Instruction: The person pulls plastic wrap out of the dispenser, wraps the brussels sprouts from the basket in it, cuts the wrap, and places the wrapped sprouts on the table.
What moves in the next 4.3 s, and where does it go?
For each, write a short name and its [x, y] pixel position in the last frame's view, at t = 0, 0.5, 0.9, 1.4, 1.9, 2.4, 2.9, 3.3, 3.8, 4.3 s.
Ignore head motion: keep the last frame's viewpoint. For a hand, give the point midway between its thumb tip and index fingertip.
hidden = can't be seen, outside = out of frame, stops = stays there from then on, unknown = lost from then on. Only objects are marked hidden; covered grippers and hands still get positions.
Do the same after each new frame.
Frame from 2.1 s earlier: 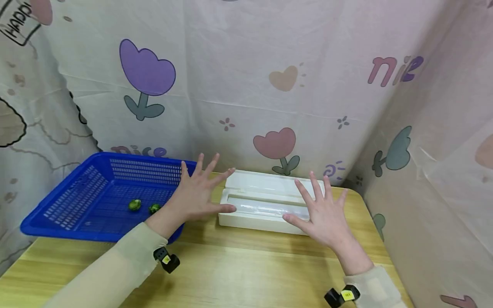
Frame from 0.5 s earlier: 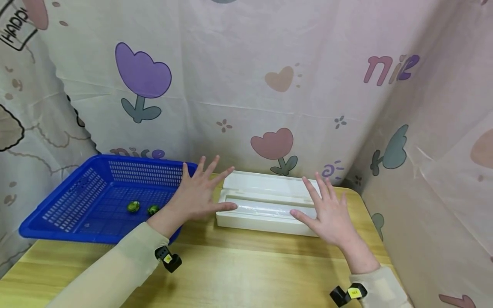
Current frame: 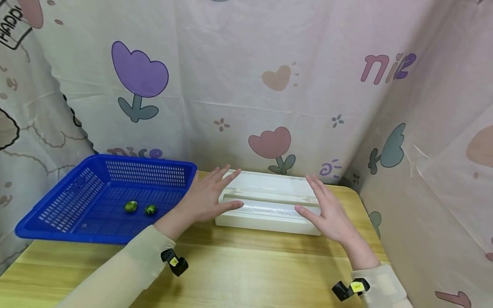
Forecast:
clear plastic wrap: [268, 209] [268, 209] [268, 209] [269, 209] [268, 208] [268, 208] [269, 207] [269, 205] [269, 201] [272, 195]
left hand: [236, 187] [246, 192] [248, 197] [239, 207] [239, 206] [239, 205] [235, 202] [235, 197] [234, 191] [233, 181]
right hand: [299, 192] [297, 197] [294, 202] [292, 212] [291, 214] [292, 213] [296, 211] [299, 206] [303, 200] [309, 192]

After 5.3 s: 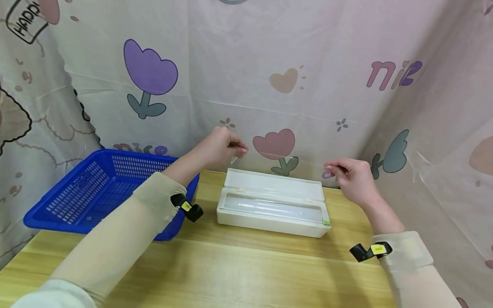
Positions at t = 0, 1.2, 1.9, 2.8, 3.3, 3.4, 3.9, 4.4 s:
clear plastic wrap: [279, 181] [284, 162] [286, 159] [282, 193] [274, 228] [271, 237] [267, 264] [266, 270]
left hand: [241, 153] [243, 119] [246, 114] [228, 171] [213, 232] [212, 245] [208, 290] [211, 307]
right hand: [326, 169] [343, 136] [348, 132] [349, 202] [327, 268] [322, 280] outside outside

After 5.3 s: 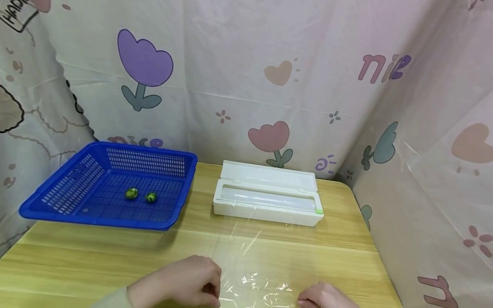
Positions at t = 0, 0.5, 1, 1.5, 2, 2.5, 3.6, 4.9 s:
left hand: [211, 307] [212, 300] [211, 300] [211, 302] [208, 299] [202, 258] [155, 181] [151, 197]

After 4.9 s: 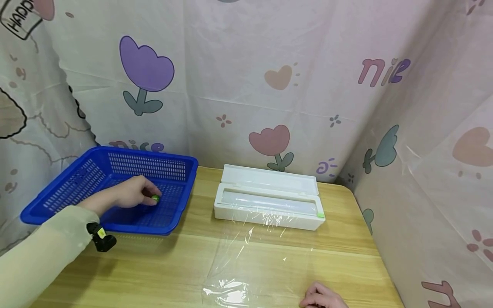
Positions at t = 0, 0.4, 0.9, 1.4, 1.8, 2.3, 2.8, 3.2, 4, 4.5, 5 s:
clear plastic wrap: [262, 262] [262, 263] [262, 263] [262, 263] [262, 263] [265, 262] [269, 260] [269, 261] [266, 266] [265, 256] [266, 252]
dark green brussels sprout: [155, 198] [162, 189] [188, 199] [213, 217] [228, 230] [250, 257] [263, 283] [263, 289] [263, 287] [263, 287] [264, 280]
left hand: [151, 202] [157, 192] [184, 203] [210, 220] [227, 236] [248, 265] [262, 292] [264, 298] outside [212, 292] [217, 276]
right hand: outside outside outside outside outside outside outside outside outside [303, 305] [300, 287]

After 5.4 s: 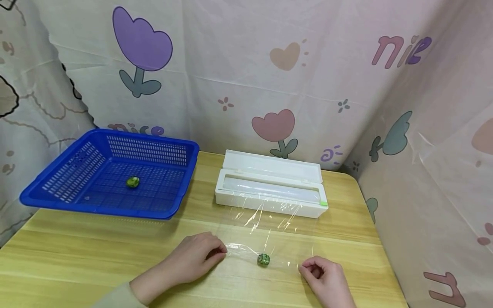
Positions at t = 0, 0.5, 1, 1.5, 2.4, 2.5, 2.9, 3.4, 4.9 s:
clear plastic wrap: [267, 237] [266, 236] [266, 236] [266, 230] [265, 227] [265, 227] [266, 223] stops
dark green brussels sprout: [263, 259] [263, 260] [264, 260] [265, 260] [262, 251] [262, 250] [265, 245] [263, 239] [264, 227]
left hand: [219, 258] [219, 251] [217, 249] [259, 264] [260, 256] [259, 255] [258, 248] [258, 242] [259, 225]
right hand: [298, 273] [297, 267] [305, 258] [264, 265] [261, 254] [261, 253] [258, 251] [260, 242] [258, 229]

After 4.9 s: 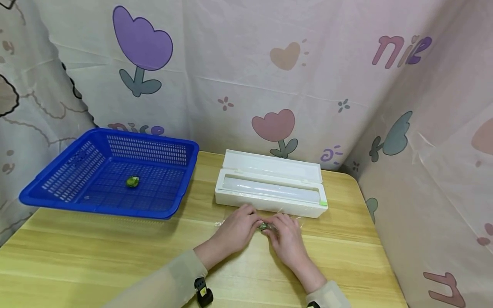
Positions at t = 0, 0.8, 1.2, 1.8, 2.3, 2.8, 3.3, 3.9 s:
clear plastic wrap: [267, 220] [267, 219] [267, 219] [268, 221] [271, 225] [290, 233] stops
left hand: [258, 225] [258, 224] [258, 223] [257, 224] [261, 221] [273, 214] [288, 209] [302, 207]
right hand: [258, 229] [259, 224] [259, 224] [261, 225] [276, 218] [305, 209] [319, 202] [315, 197]

